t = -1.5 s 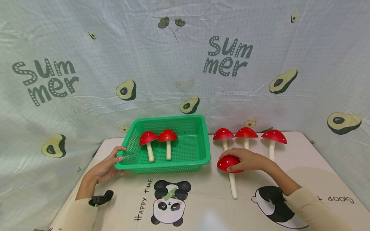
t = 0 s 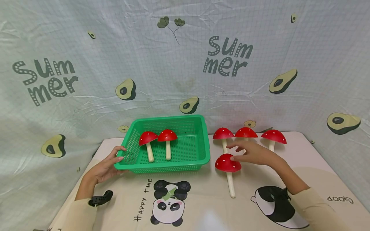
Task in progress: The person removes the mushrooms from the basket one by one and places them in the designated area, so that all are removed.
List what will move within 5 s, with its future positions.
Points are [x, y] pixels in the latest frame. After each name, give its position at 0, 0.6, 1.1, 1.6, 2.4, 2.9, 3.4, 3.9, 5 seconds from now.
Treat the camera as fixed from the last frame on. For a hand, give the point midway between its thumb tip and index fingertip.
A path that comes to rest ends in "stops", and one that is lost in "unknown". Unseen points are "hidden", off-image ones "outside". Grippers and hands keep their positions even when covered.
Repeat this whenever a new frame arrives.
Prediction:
right hand: [228, 155] [224, 150] [216, 146] [205, 141] [192, 133] [184, 124] [173, 124] [165, 128] [160, 138]

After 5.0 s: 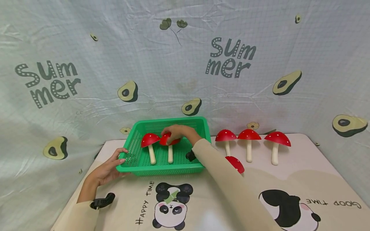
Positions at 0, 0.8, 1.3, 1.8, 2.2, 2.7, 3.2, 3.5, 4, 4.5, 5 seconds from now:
red-capped toy mushroom: [170, 144] [171, 144] [174, 137] [176, 134] [178, 132] [185, 134] [195, 139] [201, 141] [214, 146] [232, 151] [245, 156]
right hand: [162, 140] [163, 139] [166, 132] [170, 129] [173, 126] [179, 127] [190, 131] [197, 134] [210, 140] [229, 144] [242, 149]

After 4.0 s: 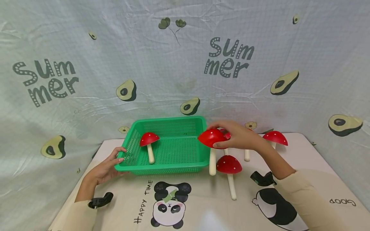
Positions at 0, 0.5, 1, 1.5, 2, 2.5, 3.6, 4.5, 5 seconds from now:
red-capped toy mushroom: [213, 145] [230, 150] [243, 155] [251, 160] [256, 162] [256, 165] [259, 168] stops
right hand: [209, 139] [227, 144] [240, 148] [247, 153] [251, 155] [252, 157] [253, 161] [253, 163] [252, 164]

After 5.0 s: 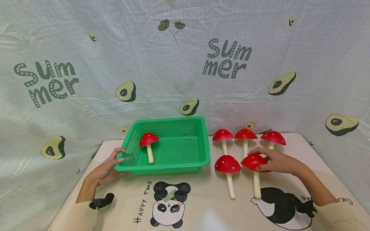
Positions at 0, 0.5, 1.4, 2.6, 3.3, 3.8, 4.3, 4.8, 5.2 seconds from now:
right hand: [250, 163] [249, 165] [249, 165] [243, 157] [235, 156] [220, 152] [207, 149] [199, 148] [196, 147]

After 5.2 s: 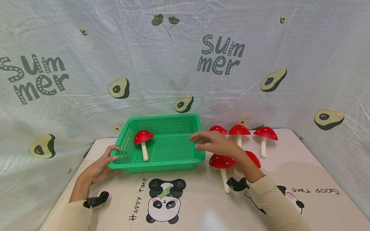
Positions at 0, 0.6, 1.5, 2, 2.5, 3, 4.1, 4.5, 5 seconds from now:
red-capped toy mushroom: [143, 141] [143, 141] [143, 141] [143, 141] [143, 141] [144, 141] [143, 137] [146, 134] [149, 131]
right hand: [191, 144] [184, 141] [164, 129] [154, 128] [146, 131] [137, 135] [136, 130] [139, 127] [143, 124]

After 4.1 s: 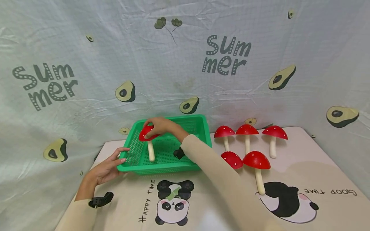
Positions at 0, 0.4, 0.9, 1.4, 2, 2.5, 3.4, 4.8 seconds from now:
red-capped toy mushroom: [149, 139] [152, 136] [155, 133] [160, 132] [169, 133] [179, 129] [207, 131] [254, 143]
right hand: [143, 132] [146, 129] [149, 126] [154, 125] [162, 126] [173, 121] [204, 122] [252, 135]

